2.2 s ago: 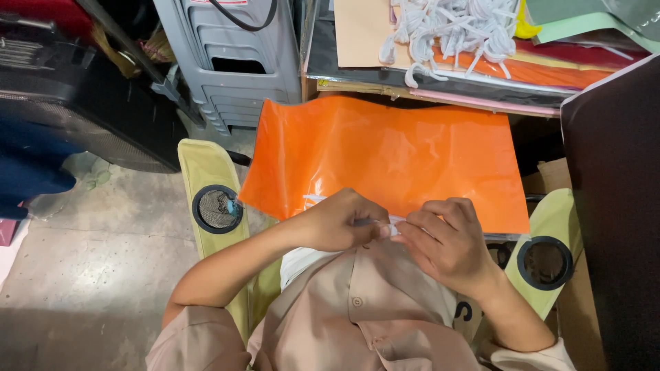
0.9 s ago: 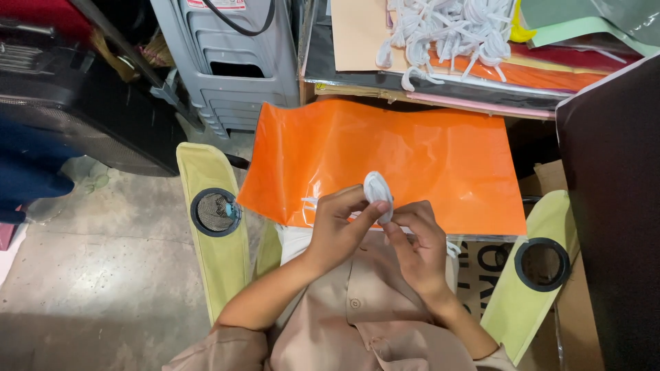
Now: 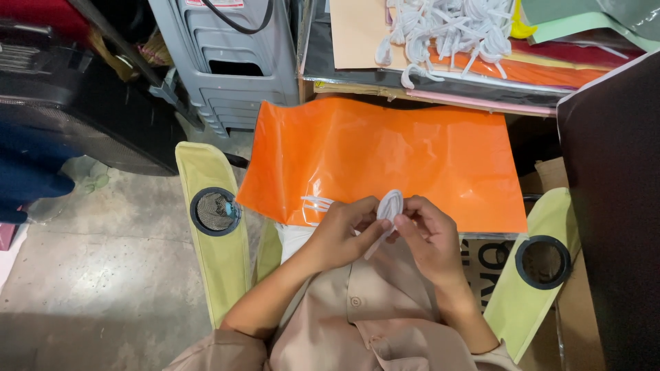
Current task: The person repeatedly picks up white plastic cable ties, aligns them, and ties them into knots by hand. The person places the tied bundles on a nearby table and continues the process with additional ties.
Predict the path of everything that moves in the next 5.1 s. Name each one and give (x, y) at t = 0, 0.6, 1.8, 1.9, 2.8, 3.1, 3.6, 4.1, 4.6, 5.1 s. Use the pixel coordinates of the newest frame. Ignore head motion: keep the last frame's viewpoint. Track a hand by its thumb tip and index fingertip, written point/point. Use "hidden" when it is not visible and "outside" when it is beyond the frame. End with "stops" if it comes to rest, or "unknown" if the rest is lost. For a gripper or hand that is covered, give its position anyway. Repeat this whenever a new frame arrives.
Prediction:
white cord bundle: (390, 209) (395, 212) (393, 210) (392, 210) (390, 205) (390, 204) (391, 211) (387, 214) (379, 211) (365, 202)
left hand: (390, 225)/(389, 227) (394, 225)/(396, 224) (388, 223)/(385, 224) (384, 222)/(380, 224) (384, 211)/(379, 215) (386, 218)/(388, 218) (381, 217)/(394, 226) (377, 225)/(374, 227) (374, 222)/(366, 226) (360, 207)/(359, 217)
right hand: (396, 217)/(391, 218) (400, 217)/(399, 226) (398, 219)/(395, 228) (396, 218)/(395, 227) (391, 207)/(394, 226) (389, 206)/(389, 213) (392, 214)/(390, 228) (387, 219)/(393, 229) (384, 219)/(387, 227) (372, 224)/(373, 231)

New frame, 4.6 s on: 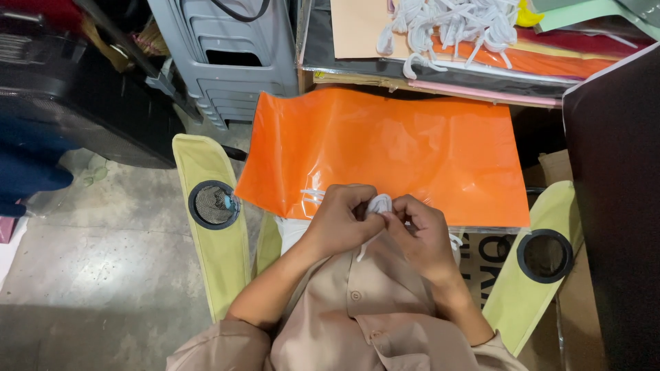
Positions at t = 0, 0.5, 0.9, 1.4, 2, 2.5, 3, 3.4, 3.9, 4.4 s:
white cord bundle: (379, 206) (365, 196) (374, 189) (388, 212) (387, 209) (381, 212) (381, 205) (385, 210) stops
left hand: (375, 217)/(367, 221) (361, 201)/(359, 212) (377, 194)/(388, 205) (375, 219)/(375, 226) (371, 213)/(373, 227) (362, 214)/(362, 228) (358, 208)/(359, 222) (362, 215)/(360, 230) (365, 215)/(365, 227) (366, 218)/(367, 232)
right hand: (385, 214)/(387, 222) (372, 219)/(374, 226) (388, 214)/(391, 213) (400, 203)/(407, 219) (398, 208)/(399, 188) (407, 205)/(402, 206) (400, 206)/(396, 191) (404, 195)/(397, 203) (418, 193)/(415, 203) (410, 190)/(407, 204)

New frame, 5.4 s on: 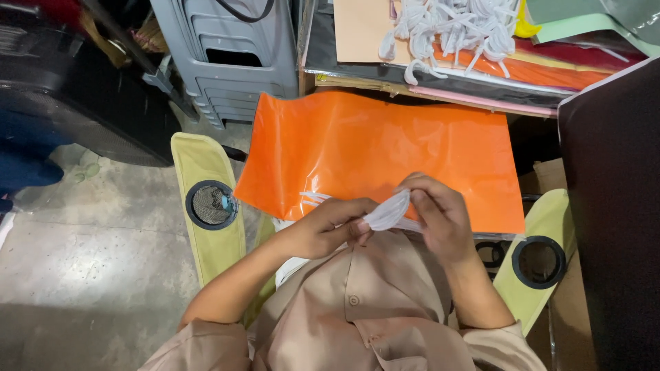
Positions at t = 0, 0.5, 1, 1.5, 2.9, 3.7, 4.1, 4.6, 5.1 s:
white cord bundle: (388, 212) (394, 205) (390, 198) (386, 197) (390, 205) (384, 206) (386, 206) (387, 192) (387, 193)
left hand: (369, 223)/(386, 229) (386, 222)/(391, 236) (384, 216)/(392, 230) (380, 213)/(386, 229) (381, 218)/(392, 232) (379, 220)/(386, 237) (382, 218)/(388, 236) (376, 205)/(376, 213) (384, 203)/(374, 207)
right hand: (415, 194)/(395, 192) (403, 183)/(388, 170) (387, 186)/(386, 162) (385, 177)/(380, 173) (400, 178)/(379, 171) (383, 191)/(369, 179) (380, 203)/(374, 185) (399, 207)/(412, 169) (390, 207)/(423, 166)

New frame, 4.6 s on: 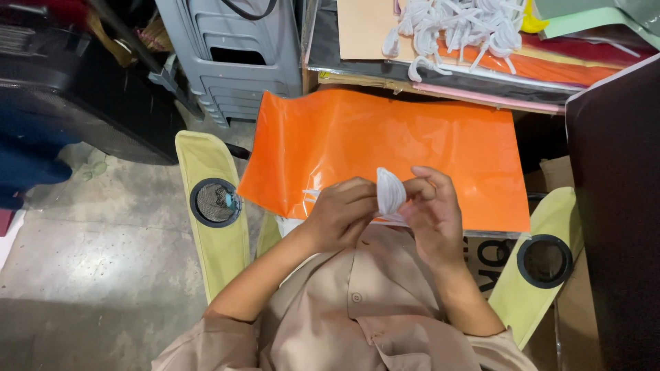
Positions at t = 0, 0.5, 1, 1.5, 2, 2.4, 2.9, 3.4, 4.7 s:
white cord bundle: (390, 193) (390, 193) (387, 196) (388, 201) (380, 199) (374, 200) (368, 212) (368, 218) hidden
left hand: (379, 205)/(379, 214) (386, 204)/(377, 207) (387, 211)/(380, 207) (385, 215)/(382, 212) (380, 204)/(380, 205) (364, 192)/(369, 210) (363, 197)/(382, 201) (363, 198)/(389, 195) (308, 173)/(316, 156)
right hand: (402, 207)/(415, 169) (393, 208)/(426, 166) (386, 213)/(426, 170) (391, 218)/(407, 192) (380, 214)/(380, 211) (381, 212)/(374, 211) (376, 226)/(371, 216) (378, 222)/(372, 222) (387, 116)/(383, 110)

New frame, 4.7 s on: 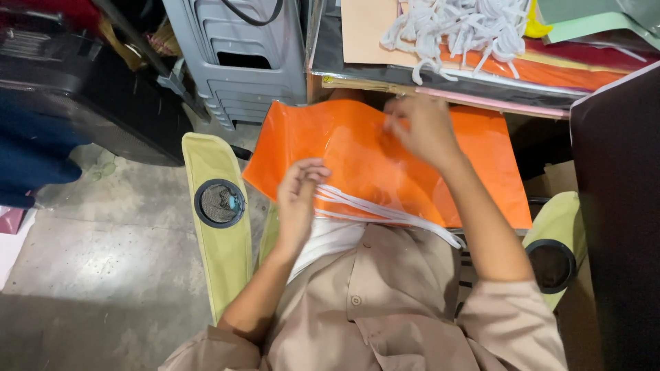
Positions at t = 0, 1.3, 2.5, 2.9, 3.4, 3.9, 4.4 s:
white cord bundle: (376, 209) (352, 187) (378, 205) (380, 207) (379, 203) (328, 202) (298, 200)
left hand: (314, 177)/(322, 161) (321, 169)/(332, 178) (375, 211)/(384, 238) (378, 210)/(382, 244) (380, 205)/(385, 231) (291, 152)/(302, 158) (214, 156)/(229, 159)
right hand: (393, 121)/(389, 115) (375, 208)/(371, 210) (384, 200)/(381, 189) (388, 201)/(383, 189) (384, 199)/(382, 183) (350, 218)/(354, 235) (379, 234)/(377, 240)

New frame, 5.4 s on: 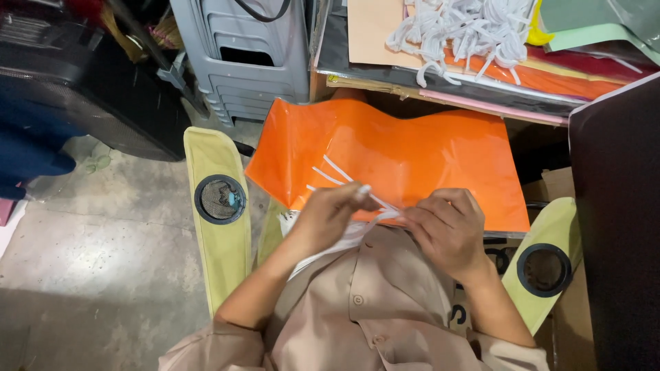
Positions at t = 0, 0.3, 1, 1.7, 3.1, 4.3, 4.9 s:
white cord bundle: (363, 225) (392, 196) (391, 221) (372, 227) (333, 201) (333, 207) (375, 206)
left hand: (366, 192)/(376, 205) (387, 197)/(391, 216) (398, 214)/(399, 241) (384, 210)/(392, 225) (312, 169)/(327, 183) (285, 164)/(304, 173) (377, 189)/(392, 203)
right hand: (400, 213)/(405, 213) (399, 197)/(401, 194) (410, 208)/(411, 207) (400, 204)/(400, 197) (357, 224)/(355, 253) (356, 227)/(351, 225) (388, 197)/(393, 196)

